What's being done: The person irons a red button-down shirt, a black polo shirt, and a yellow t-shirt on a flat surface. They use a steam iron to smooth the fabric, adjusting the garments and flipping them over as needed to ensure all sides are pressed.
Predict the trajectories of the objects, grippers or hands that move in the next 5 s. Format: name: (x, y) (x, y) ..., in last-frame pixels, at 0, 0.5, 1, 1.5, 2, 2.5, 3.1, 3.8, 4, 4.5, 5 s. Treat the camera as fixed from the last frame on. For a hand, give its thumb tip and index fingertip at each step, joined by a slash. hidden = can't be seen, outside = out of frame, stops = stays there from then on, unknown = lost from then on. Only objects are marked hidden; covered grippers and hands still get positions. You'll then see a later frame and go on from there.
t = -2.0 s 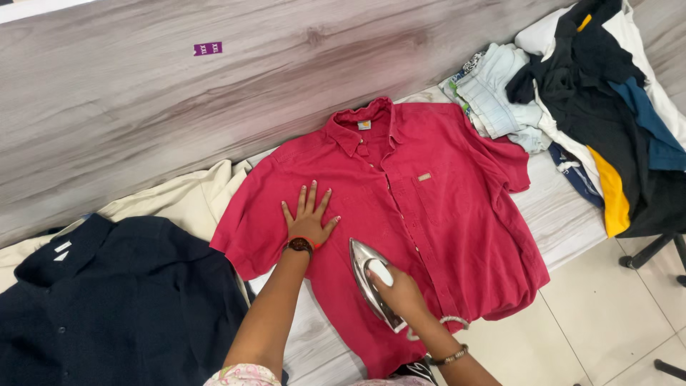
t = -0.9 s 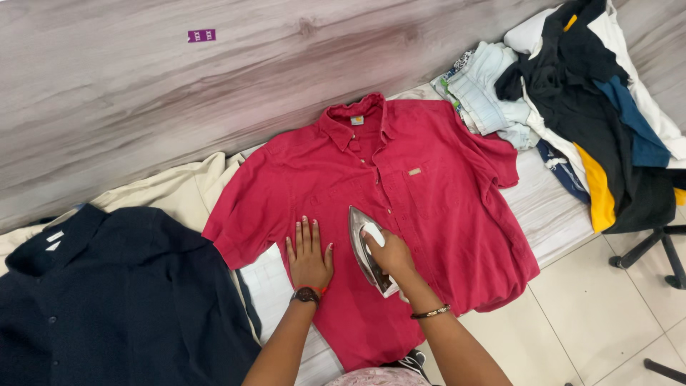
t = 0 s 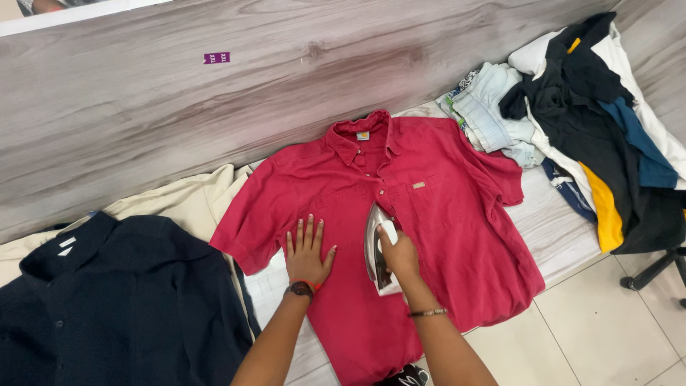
steam iron: (383, 249) (361, 317) (358, 338) (441, 290) (445, 249) (503, 250) (481, 196) (457, 149) (465, 173) (475, 213) (512, 241)
left hand: (333, 246)/(319, 220) (320, 236)/(320, 218) (320, 233)/(319, 213) (366, 318)/(362, 287) (432, 303)/(419, 263) (430, 272)/(417, 242) (418, 211)/(375, 190) (401, 164)/(361, 144) (395, 169)/(374, 151) (462, 290)/(435, 230) (466, 291)/(437, 227)
right hand: (379, 227)/(387, 242) (351, 312)/(364, 305) (341, 352)/(352, 337) (443, 270)/(446, 290) (446, 230)/(450, 245) (504, 231)/(509, 243) (484, 172)/(486, 190) (459, 121)/(466, 138) (463, 157)/(469, 167) (480, 192)/(484, 202) (519, 223)/(522, 235)

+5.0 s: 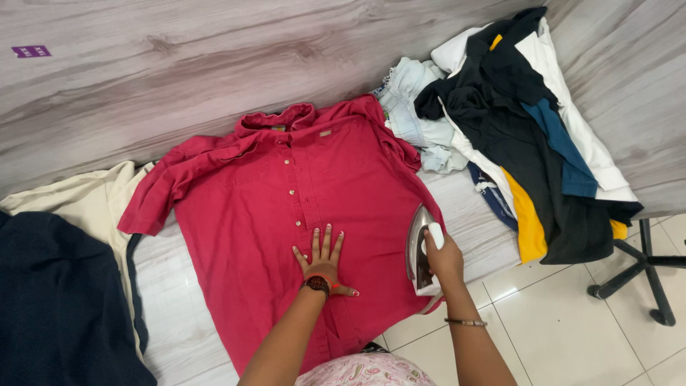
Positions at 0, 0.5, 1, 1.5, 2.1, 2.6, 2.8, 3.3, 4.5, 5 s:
steam iron: (426, 250) (375, 271) (390, 255) (463, 232) (470, 214) (474, 219) (474, 216) (474, 216) (471, 216) (443, 270)
left hand: (358, 301)/(340, 232) (358, 309)/(332, 245) (358, 314)/(332, 246) (356, 323)/(330, 252) (356, 322)/(331, 252) (346, 291)/(325, 249) (290, 262)/(263, 239) (265, 220)/(237, 199) (342, 309)/(329, 270) (336, 316)/(322, 255)
right hand: (426, 232)/(434, 245) (370, 259)/(383, 255) (382, 239)/(393, 242) (475, 212)/(475, 219) (483, 208)/(489, 201) (506, 213)/(514, 201) (400, 238)/(405, 214) (327, 201)/(343, 174) (484, 227)/(490, 226) (434, 261)/(432, 259)

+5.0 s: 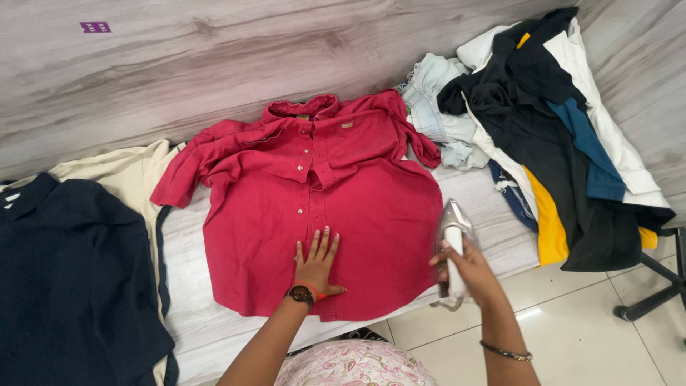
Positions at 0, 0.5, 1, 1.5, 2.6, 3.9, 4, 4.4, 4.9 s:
steam iron: (453, 255) (367, 237) (387, 232) (418, 240) (382, 271) (395, 243) (369, 251) (320, 253) (325, 251)
left hand: (344, 293)/(335, 234) (337, 277)/(336, 224) (331, 272)/(343, 238) (334, 273)/(345, 228) (359, 306)/(340, 249) (262, 313)/(250, 298) (274, 313)/(256, 299) (271, 285)/(259, 280) (264, 306)/(237, 298)
right hand: (446, 246)/(444, 245) (359, 218)/(368, 222) (386, 211)/(394, 223) (423, 217)/(426, 233) (378, 253)/(390, 256) (398, 224)/(404, 237) (373, 231)/(379, 245) (307, 235)/(320, 242) (314, 233)/(326, 240)

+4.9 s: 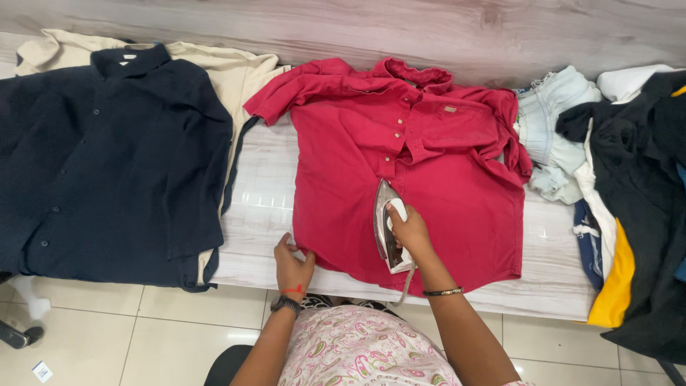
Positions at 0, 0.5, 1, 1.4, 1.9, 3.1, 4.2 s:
red button-down shirt: (397, 175) (396, 176) (396, 176) (391, 174) (391, 174) (388, 187) (372, 186)
steam iron: (392, 226) (395, 227) (396, 227) (396, 226) (396, 237) (445, 275) (305, 248)
left hand: (311, 252)/(288, 235) (296, 238)/(292, 221) (304, 235)/(285, 220) (291, 237)/(295, 219) (275, 242)/(269, 229) (389, 188)/(374, 178) (311, 282)/(258, 245)
right hand: (388, 205)/(393, 216) (392, 206)/(395, 218) (395, 207)/(398, 220) (394, 206)/(399, 220) (385, 220)/(393, 231) (457, 259)/(454, 274) (288, 234)/(301, 221)

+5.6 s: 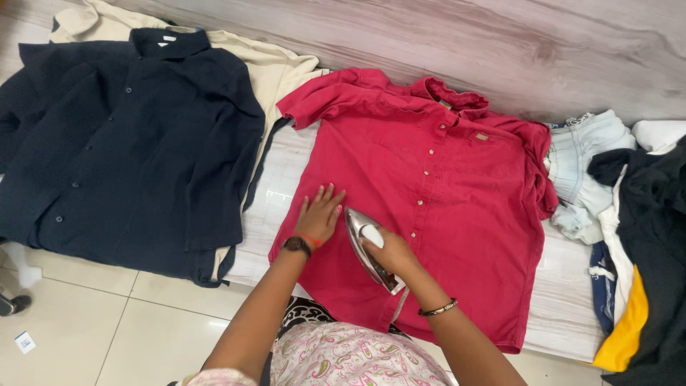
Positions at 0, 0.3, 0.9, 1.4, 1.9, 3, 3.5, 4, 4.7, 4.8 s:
red button-down shirt: (420, 206) (420, 206) (421, 220) (413, 230) (415, 232) (411, 230) (397, 232) (336, 243) (341, 272) (341, 272)
steam iron: (372, 250) (360, 310) (478, 257) (545, 316) (464, 250) (535, 317) (565, 335) (588, 315) (545, 280) (540, 281)
left hand: (339, 209)/(343, 191) (340, 208)/(338, 184) (402, 260)/(399, 226) (405, 285)/(417, 265) (401, 308)/(398, 271) (401, 305)/(405, 273) (365, 277)/(381, 268) (261, 294)/(271, 294) (312, 211)/(312, 202) (324, 190)/(328, 172)
right hand: (363, 242)/(370, 234) (347, 322)/(349, 301) (460, 240)/(463, 253) (532, 292)/(526, 307) (443, 234)/(451, 238) (521, 286)/(517, 303) (554, 317)/(552, 324) (594, 283)/(589, 295) (553, 260)/(548, 268) (551, 263)/(550, 266)

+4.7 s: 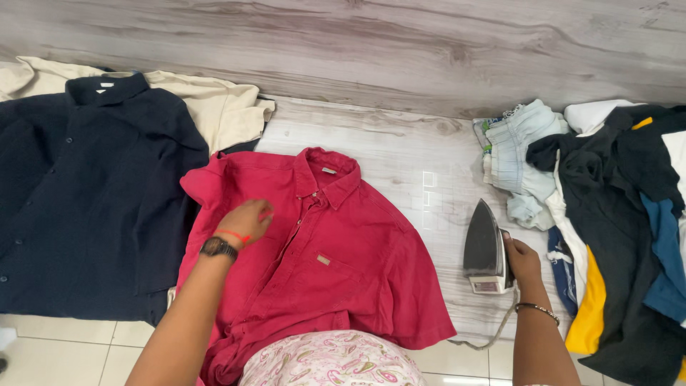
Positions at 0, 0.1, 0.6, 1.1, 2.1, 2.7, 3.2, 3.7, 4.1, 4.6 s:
red button-down shirt: (305, 273) (305, 273) (297, 272) (282, 280) outside outside outside (57, 197) stops
steam iron: (488, 249) (484, 250) (445, 236) stops
left hand: (269, 218)/(269, 210) (280, 197)/(282, 180) (258, 182)/(256, 174) (268, 280)/(257, 274) outside outside (119, 221)/(77, 205) (192, 288)/(169, 257) (241, 270)/(220, 236) (324, 267)/(314, 234)
right hand: (505, 235)/(504, 245) (504, 239)/(506, 242) (471, 230)/(476, 229) (356, 234)/(366, 225) (186, 187)/(186, 170) (172, 117)/(159, 113) (217, 173)/(238, 148) (229, 160)/(252, 143) (300, 233)/(305, 204) (371, 234)/(370, 221)

